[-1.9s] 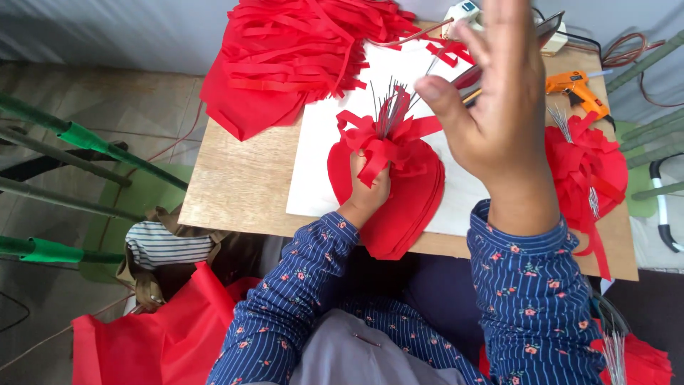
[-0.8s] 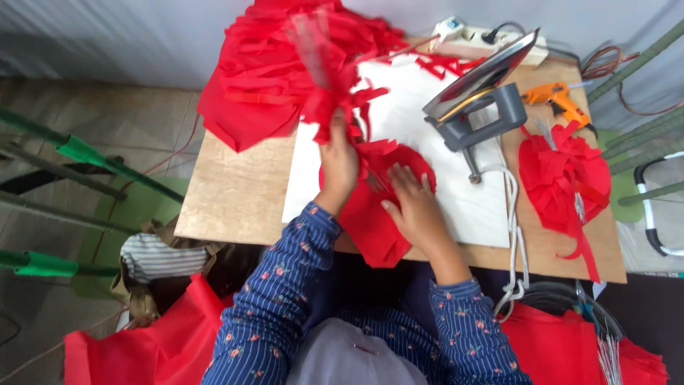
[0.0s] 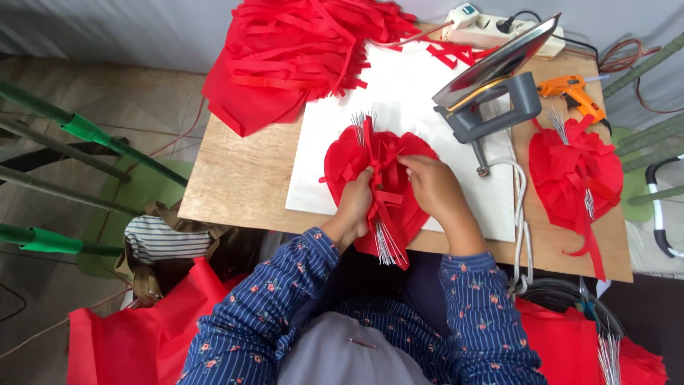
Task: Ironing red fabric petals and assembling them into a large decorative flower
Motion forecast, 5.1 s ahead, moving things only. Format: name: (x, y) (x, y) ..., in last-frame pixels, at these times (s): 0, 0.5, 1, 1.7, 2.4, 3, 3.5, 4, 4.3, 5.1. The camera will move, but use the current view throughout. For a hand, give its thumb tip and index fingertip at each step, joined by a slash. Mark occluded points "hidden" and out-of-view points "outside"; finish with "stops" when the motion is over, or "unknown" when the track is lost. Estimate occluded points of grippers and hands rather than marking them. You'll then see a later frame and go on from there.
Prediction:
bundle of wires and red strips: (379, 184) (385, 177) (381, 173) (384, 170) (375, 178) (375, 178) (375, 178) (375, 178) (375, 178) (376, 194)
stack of red fabric petals: (391, 195) (391, 195) (391, 195) (391, 195) (391, 195) (391, 195) (391, 195) (380, 190) (379, 191) (380, 204)
left hand: (371, 165)/(377, 180) (382, 162)/(386, 177) (396, 155)/(378, 162) (398, 167)/(361, 163) (343, 262)/(352, 248) (362, 262)/(376, 255) (360, 253)/(367, 235) (367, 249)/(367, 232) (375, 253)/(374, 238) (355, 225)/(355, 215)
right hand: (410, 167)/(397, 156) (407, 153)/(399, 133) (404, 152)/(392, 134) (412, 190)/(417, 156) (423, 268)/(415, 259) (403, 273)/(400, 270) (370, 207)/(376, 182) (423, 250)/(421, 234) (412, 254)/(406, 232) (403, 249)/(405, 229)

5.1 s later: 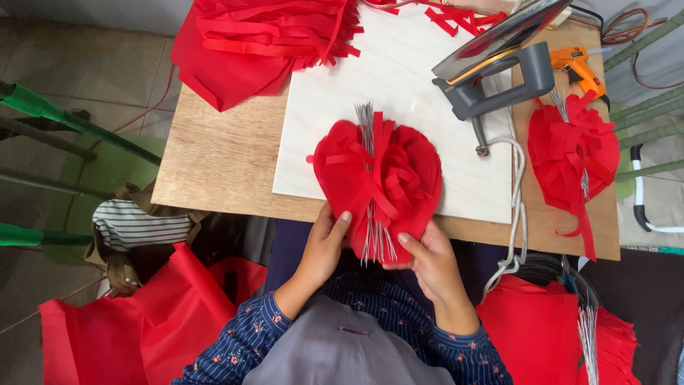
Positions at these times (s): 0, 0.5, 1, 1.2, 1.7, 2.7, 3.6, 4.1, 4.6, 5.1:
bundle of wires and red strips: (376, 180) (381, 207) (381, 211) (383, 213) (386, 182) hidden (581, 142) (575, 122) stops
stack of red fabric petals: (383, 192) (387, 215) (387, 215) (389, 217) (392, 202) (656, 128) (581, 152) (567, 145) stops
left hand: (350, 211)/(350, 199) (363, 228)/(352, 205) (365, 232)/(351, 204) (372, 236)/(350, 196) (398, 249)/(388, 205) (344, 229)/(356, 201) (342, 235)/(346, 204) (337, 238)/(341, 208) (248, 147)/(253, 132) (203, 47)/(160, 43)
right hand: (400, 234)/(402, 213) (413, 235)/(411, 218) (411, 224)/(422, 193) (397, 232)/(420, 192) (384, 264)/(412, 201) (635, 171)/outside (551, 191)/(646, 152) (544, 173)/(565, 135) unknown

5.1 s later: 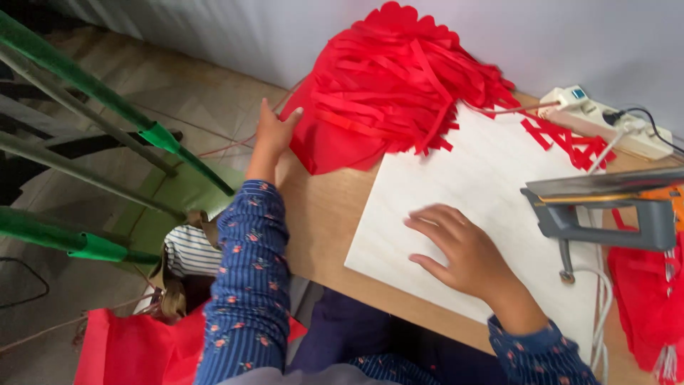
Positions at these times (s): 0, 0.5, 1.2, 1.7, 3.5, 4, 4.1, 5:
bunch of red fabric strips: (387, 98) (387, 98) (399, 73) (424, 93) (574, 164) (357, 207) (331, 204) (333, 221)
left hand: (302, 111)/(265, 100) (307, 105)/(274, 91) (308, 123)/(286, 92) (303, 126)/(280, 93) (433, 212)/(435, 207) (308, 227)/(311, 217) (287, 219)/(292, 205) (301, 105)/(286, 98)
right hand: (414, 253)/(406, 224) (358, 138)/(353, 74) (385, 99)/(394, 79) (412, 102)/(430, 105) (499, 179)/(514, 153) (336, 200)/(348, 191) (314, 194)/(326, 188) (369, 176)/(354, 125)

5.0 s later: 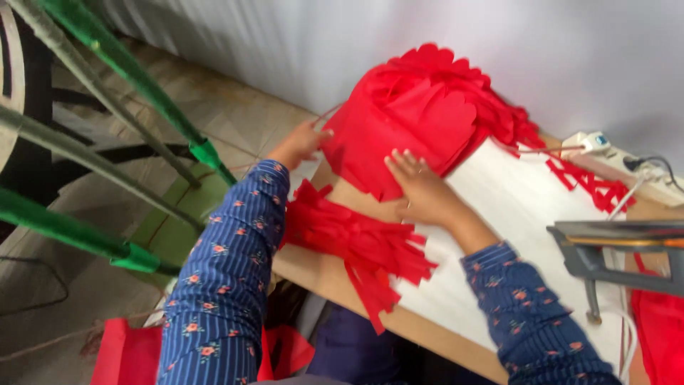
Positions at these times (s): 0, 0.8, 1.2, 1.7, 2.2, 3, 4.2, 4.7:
stack of scalloped red fabric petals: (398, 130) (392, 129) (419, 87) (399, 116) (434, 75) (457, 67) (411, 89) (362, 31)
left hand: (333, 132)/(316, 124) (376, 117)/(370, 110) (371, 146)/(355, 136) (367, 131)/(361, 132) (373, 128)/(369, 129) (420, 139)/(393, 131) (384, 84)/(380, 79) outside
right hand: (399, 207)/(387, 158) (406, 160)/(405, 122) (433, 131)/(434, 108) (410, 145)/(422, 121) (461, 120)/(457, 107) (474, 124)/(471, 107) (446, 140)/(432, 115) (408, 168)/(405, 120)

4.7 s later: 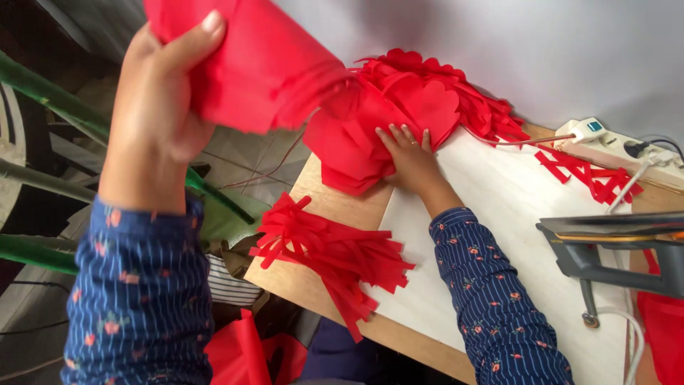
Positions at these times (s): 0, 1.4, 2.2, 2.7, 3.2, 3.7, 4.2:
bunch of red fabric strips: (329, 252) (329, 252) (302, 235) (322, 271) stops
stack of scalloped red fabric petals: (251, 64) outside (528, 384) (527, 365) (459, 311) (472, 286) (483, 317)
left hand: (222, 26)/(225, 12) (312, 320)/(344, 278) (297, 225)/(296, 216) (334, 266)/(315, 199) (415, 308)/(404, 264) (420, 290)/(402, 256) (406, 303)/(395, 248)
right hand: (387, 175)/(379, 127) outside outside outside/(550, 382) (498, 338)/(521, 311) (502, 315)/(531, 290) (523, 336)/(557, 310)

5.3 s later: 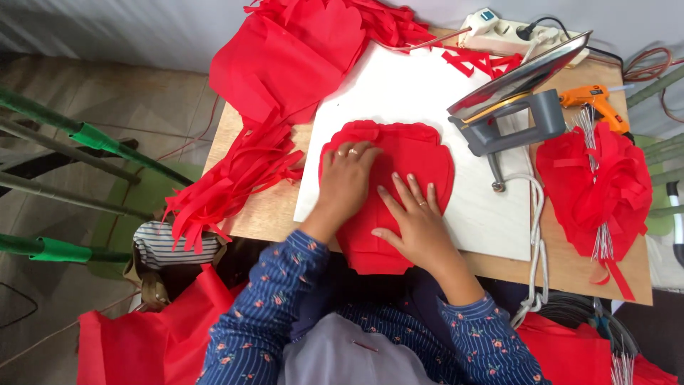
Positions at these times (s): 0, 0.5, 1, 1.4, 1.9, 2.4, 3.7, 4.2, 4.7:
stack of scalloped red fabric petals: (387, 192) (388, 199) (388, 199) (388, 199) (389, 203) (385, 157) (380, 148) stops
left hand: (366, 172)/(380, 155) (382, 166)/(386, 142) (398, 165)/(396, 138) (393, 170)/(394, 141) (380, 161)/(381, 146) (384, 123)/(388, 73) (338, 213)/(342, 199) (377, 188)/(391, 171) (380, 183)/(389, 174)
right hand: (374, 231)/(380, 189) (376, 272)/(375, 218) (378, 259)/(372, 242) (379, 265)/(376, 253) (378, 267)/(377, 249) (384, 215)/(381, 192) (391, 220)/(380, 208) (389, 221)/(385, 220) (395, 234)/(380, 219)

